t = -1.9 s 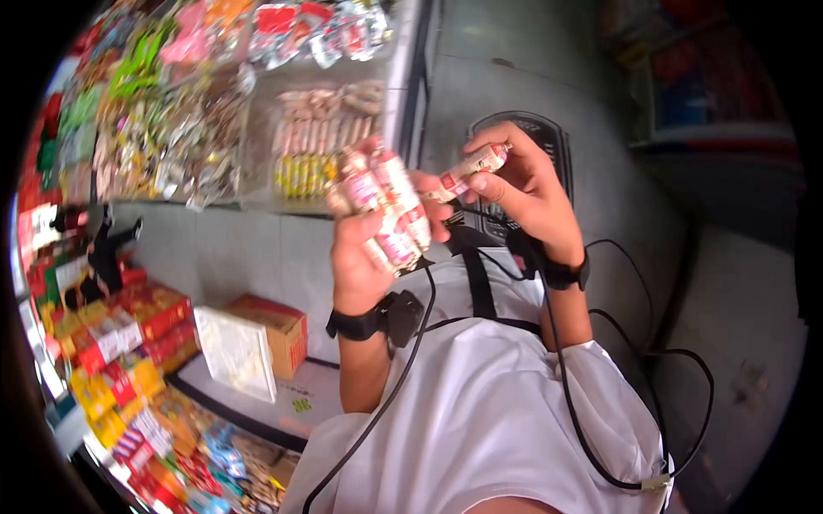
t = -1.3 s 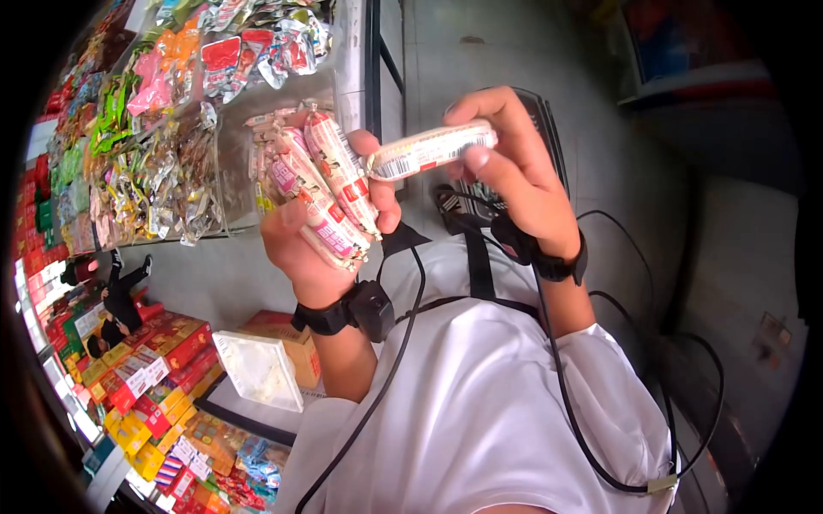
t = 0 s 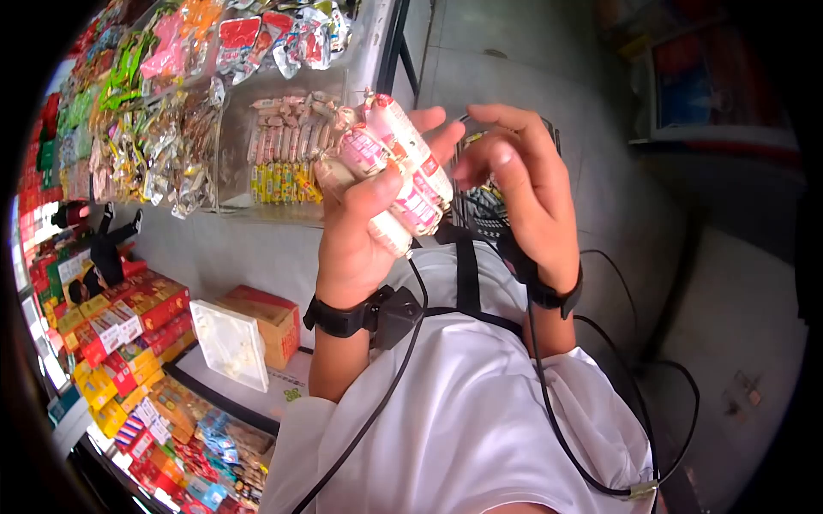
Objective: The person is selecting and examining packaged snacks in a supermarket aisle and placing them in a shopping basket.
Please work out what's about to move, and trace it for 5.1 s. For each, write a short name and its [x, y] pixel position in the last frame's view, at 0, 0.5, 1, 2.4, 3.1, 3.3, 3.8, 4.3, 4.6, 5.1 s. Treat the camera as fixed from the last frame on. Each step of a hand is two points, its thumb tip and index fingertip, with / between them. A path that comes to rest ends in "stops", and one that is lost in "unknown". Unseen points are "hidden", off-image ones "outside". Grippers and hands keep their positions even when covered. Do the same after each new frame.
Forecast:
pink wrapped sausage: [409, 145] [399, 132] [529, 156] [522, 170] hidden hidden hidden hidden hidden hidden
pink wrapped sausage: [390, 179] [374, 172] [390, 162] [401, 174] [434, 186] [439, 188] [519, 152] hidden hidden hidden
pink wrapped sausage: hidden hidden hidden [378, 193] [361, 183] [362, 188] [380, 169] [423, 170] [442, 170] [447, 175]
pink wrapped sausage: [365, 208] [351, 203] [376, 210] [374, 229] [361, 220] [364, 223] [374, 203] [408, 203] [386, 208] [390, 212]
left hand: [389, 172]/[401, 97] [373, 166]/[370, 83] [368, 160]/[374, 104] [369, 183]/[378, 126] [346, 174]/[357, 128] [348, 178]/[362, 130] [344, 152]/[368, 116] [380, 147]/[419, 131] [372, 148]/[415, 123] [379, 159]/[416, 137]
right hand: [489, 146]/[475, 117] [435, 157]/[440, 105] [558, 178]/[545, 139] [599, 155]/[596, 132] [491, 172]/[473, 191] [495, 175]/[478, 196] [566, 149]/[551, 155] [459, 207]/[464, 171] [482, 182]/[484, 156] [487, 188]/[489, 158]

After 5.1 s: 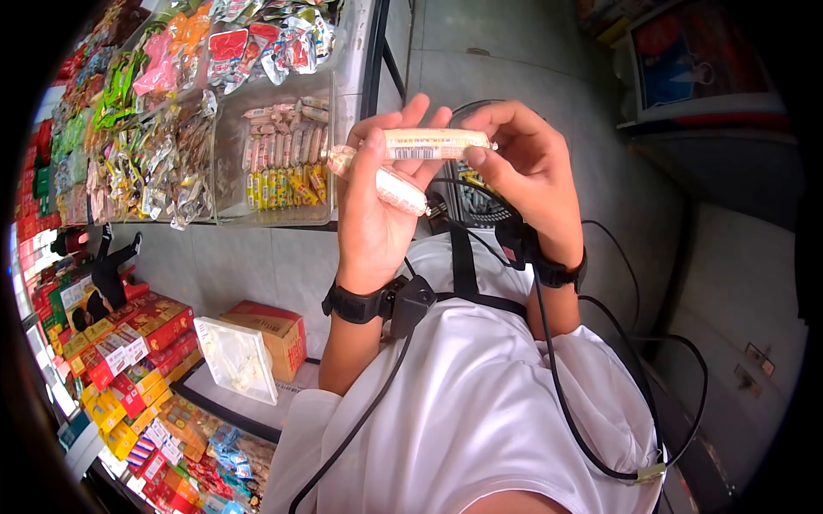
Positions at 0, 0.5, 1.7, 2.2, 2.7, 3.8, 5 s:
pink wrapped sausage: [431, 144] [505, 125] hidden hidden hidden hidden hidden
pink wrapped sausage: [379, 181] [388, 185] [492, 125] hidden hidden hidden hidden
left hand: [365, 131]/[398, 110] [353, 132]/[386, 103] [370, 145]/[373, 120] [492, 126]/[490, 82] [415, 105]/[437, 84] [251, 185]/[247, 171] [247, 194]/[242, 185]
right hand: [470, 152]/[469, 125] [530, 120]/[531, 114] [507, 147]/[521, 116] [537, 91]/[500, 83] [439, 100]/[439, 83] [303, 110]/[298, 101] [265, 198]/[255, 194]

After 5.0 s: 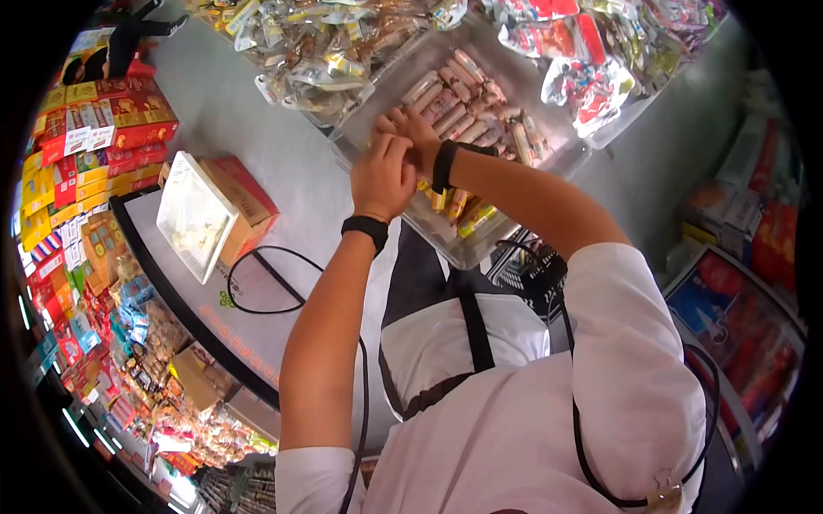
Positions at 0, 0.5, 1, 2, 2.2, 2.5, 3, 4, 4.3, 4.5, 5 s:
pair of yellow sausages: hidden hidden hidden [437, 230] [450, 279] [507, 348] [555, 408] [616, 399] [629, 380] [634, 369] [636, 379]
yellow wrapped sausage: hidden hidden hidden [447, 264] [479, 323] [522, 370] [569, 419] [623, 414] [644, 400] [647, 395] [638, 399]
yellow wrapped sausage: hidden hidden hidden [473, 270] [501, 324] [541, 371] [581, 419] [640, 410] [654, 397] [659, 391] [648, 403]
left hand: [405, 158]/[408, 143] [406, 161]/[410, 154] [405, 161]/[412, 144] [441, 225]/[477, 200] [463, 252]/[509, 258] [526, 332]/[557, 332] [569, 407]/[584, 389] [638, 385]/[639, 374] [657, 360]/[652, 358] [660, 346]/[658, 347] [655, 357]/[662, 359]
right hand: [393, 150]/[386, 136] [397, 160]/[399, 147] [407, 159]/[406, 152] [453, 235]/[460, 209] [499, 301]/[494, 268] [536, 369]/[541, 339] [581, 420]/[587, 402] [625, 410]/[646, 399] [638, 398]/[663, 392] [642, 392]/[665, 385] [651, 394]/[657, 384]

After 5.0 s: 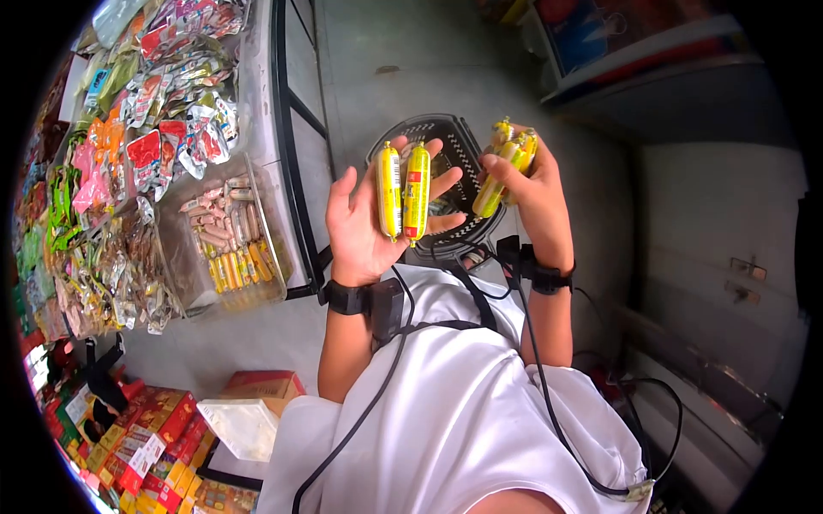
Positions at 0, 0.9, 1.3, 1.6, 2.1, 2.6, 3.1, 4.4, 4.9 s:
yellow wrapped sausage: [496, 180] [479, 172] [425, 167] [353, 180] [361, 166] [407, 146] hidden hidden hidden
yellow wrapped sausage: hidden hidden hidden [394, 180] [400, 154] hidden hidden hidden hidden
yellow wrapped sausage: [519, 162] [499, 174] [447, 172] [525, 165] [541, 169] [549, 175] [512, 167] hidden hidden
left hand: [348, 164]/[408, 134] [485, 208]/[472, 147] [426, 199]/[425, 142] [366, 190]/[374, 149] [376, 175]/[381, 132] [410, 153]/[430, 111] [490, 188]/[493, 166] [317, 333]/[302, 308] [208, 355]/[192, 335]
right hand: [489, 157]/[497, 137] [493, 158]/[483, 148] [459, 157]/[444, 143] [543, 152]/[527, 129] [565, 158]/[550, 136] [576, 163]/[561, 142] [550, 164]/[536, 138] [415, 190]/[436, 137] [240, 286]/[218, 258]

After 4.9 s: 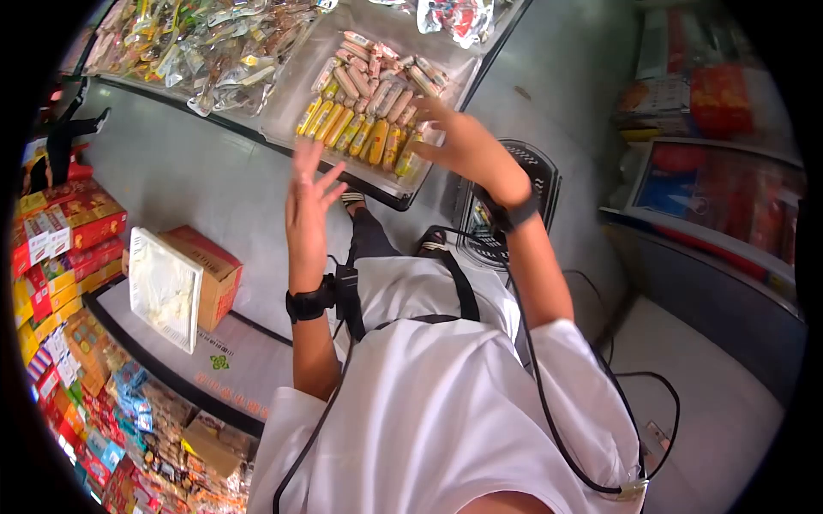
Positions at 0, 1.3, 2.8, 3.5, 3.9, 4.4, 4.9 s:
orange-yellow wrapped sausage: hidden hidden [589, 155] [632, 233] hidden hidden hidden
orange-yellow wrapped sausage: hidden hidden [397, 98] [644, 190] [629, 214] hidden hidden
pair of yellow sausages: [400, 150] [390, 160] [601, 164] [645, 244] [656, 274] [656, 245] [647, 224]
left hand: [319, 174]/[299, 139] [242, 167]/[258, 156] [404, 90]/[392, 96] [638, 204]/[634, 201] [621, 229]/[620, 229] [642, 273]/[652, 249] [643, 244]/[654, 220]
right hand: [420, 145]/[421, 104] [407, 170]/[397, 154] [610, 164]/[593, 118] [645, 247]/[656, 230] [672, 274]/[670, 251] [685, 253]/[662, 225] [676, 235]/[658, 213]

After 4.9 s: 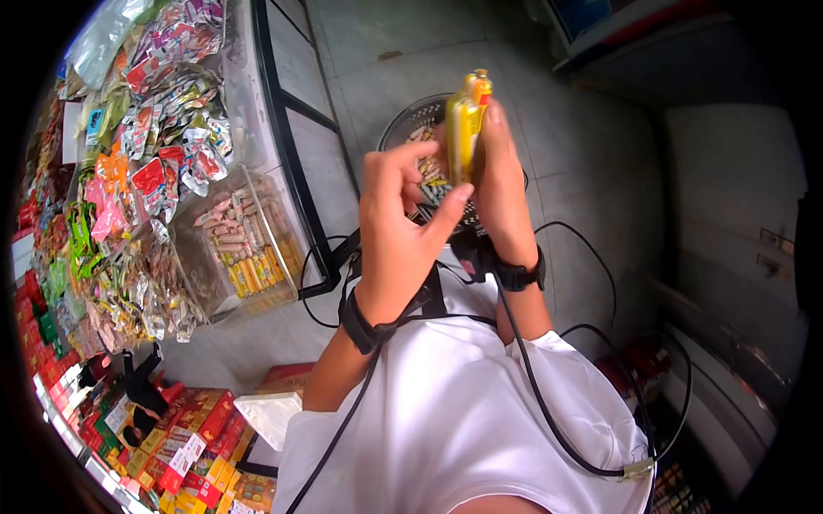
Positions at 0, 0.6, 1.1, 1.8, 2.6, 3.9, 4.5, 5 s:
bunch of pink sausages: hidden hidden [244, 204] [244, 204] [255, 198] [251, 203] [225, 222] [153, 292]
left hand: [452, 186]/[426, 146] [313, 223]/[318, 212] [234, 254]/[233, 230] [256, 254]/[251, 228] [260, 232]/[258, 209] [259, 230]/[260, 211] [233, 236]/[227, 213] [134, 287]/[156, 263]
right hand: [501, 105]/[459, 105] [489, 93]/[483, 76] [271, 171]/[270, 164] [232, 227]/[233, 219] [261, 239]/[261, 226] [322, 270]/[321, 254] [289, 264]/[288, 249] [208, 266]/[207, 238]

